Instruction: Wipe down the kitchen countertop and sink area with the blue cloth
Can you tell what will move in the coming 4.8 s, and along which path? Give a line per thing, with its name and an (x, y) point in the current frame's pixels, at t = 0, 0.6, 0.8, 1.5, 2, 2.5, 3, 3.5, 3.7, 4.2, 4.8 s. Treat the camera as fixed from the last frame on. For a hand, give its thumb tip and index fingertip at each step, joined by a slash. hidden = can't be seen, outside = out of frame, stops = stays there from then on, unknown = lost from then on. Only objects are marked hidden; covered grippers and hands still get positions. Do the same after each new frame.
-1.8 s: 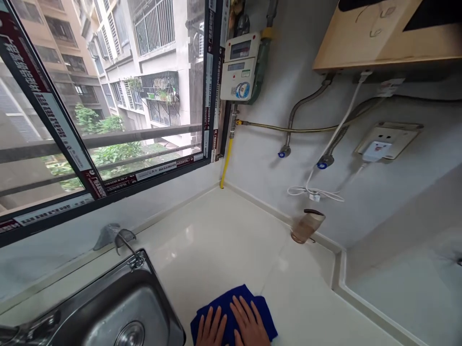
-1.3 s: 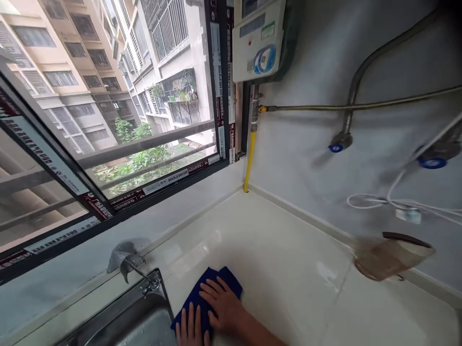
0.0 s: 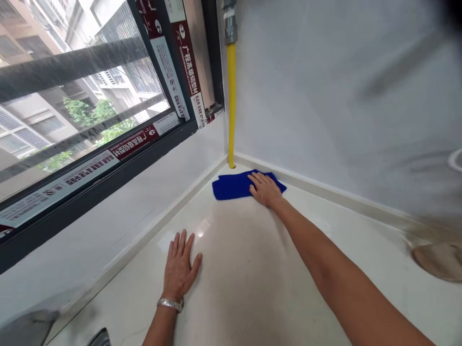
blue cloth: (247, 185) (327, 230) (354, 261) outside hidden hidden outside outside outside hidden hidden
left hand: (198, 255)/(192, 235) (199, 265)/(192, 244) (204, 302)/(199, 275) outside/(199, 338) outside/(202, 344) outside outside outside outside unknown
right hand: (248, 187)/(247, 177) (335, 241)/(335, 222) (367, 276)/(365, 251) outside unknown

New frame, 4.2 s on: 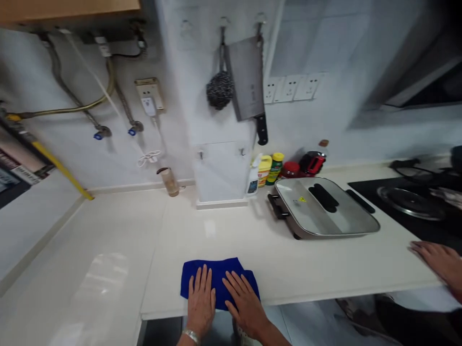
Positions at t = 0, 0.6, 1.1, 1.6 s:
blue cloth: (219, 282) (273, 267) (255, 227) (248, 209)
left hand: (209, 290)/(211, 270) (266, 285)/(271, 266) (253, 245)/(253, 229) (255, 228)/(248, 208)
right hand: (227, 302)/(222, 280) (281, 274)/(276, 256) (261, 226)/(254, 215) (256, 207)/(254, 199)

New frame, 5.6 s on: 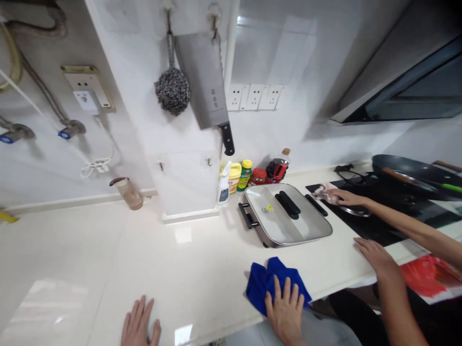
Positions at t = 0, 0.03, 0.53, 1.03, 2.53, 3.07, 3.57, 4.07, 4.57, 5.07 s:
blue cloth: (276, 285) (270, 286) (190, 285) (179, 302) outside outside outside outside hidden outside
left hand: (155, 323)/(153, 301) (155, 323)/(153, 301) outside outside unknown
right hand: (270, 294)/(276, 277) (265, 296)/(270, 278) (181, 305)/(186, 277) (176, 321)/(173, 294) outside outside outside unknown

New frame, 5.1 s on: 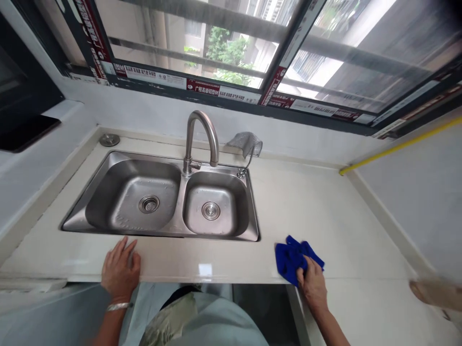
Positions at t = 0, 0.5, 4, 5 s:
blue cloth: (297, 259) (286, 259) (276, 259) (171, 263)
left hand: (136, 252)/(135, 241) (139, 253)/(137, 240) (143, 252)/(115, 257) (144, 256)/(118, 258)
right hand: (298, 268)/(300, 255) (271, 260)/(288, 255) (273, 275)/(273, 255) (168, 285)/(162, 266)

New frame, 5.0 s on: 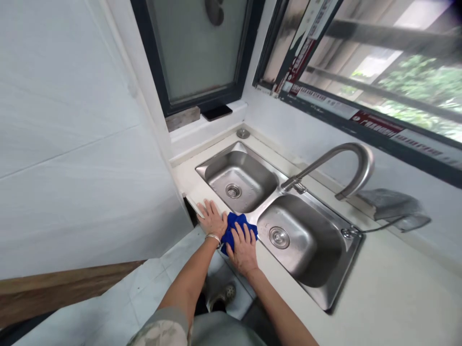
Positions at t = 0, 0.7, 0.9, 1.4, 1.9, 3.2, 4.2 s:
blue cloth: (238, 234) (286, 301) (285, 297) (246, 251) (214, 214) (204, 204) outside
left hand: (224, 213)/(211, 201) (225, 219)/(218, 204) (210, 235)/(214, 222) (118, 242)/(123, 233) (26, 196)/outside (23, 190)/outside (252, 232)/(255, 222)
right hand: (227, 244)/(231, 229) (276, 319)/(280, 299) (275, 314)/(281, 296) (237, 261)/(243, 246) (212, 222)/(209, 212) (203, 213)/(198, 204) outside

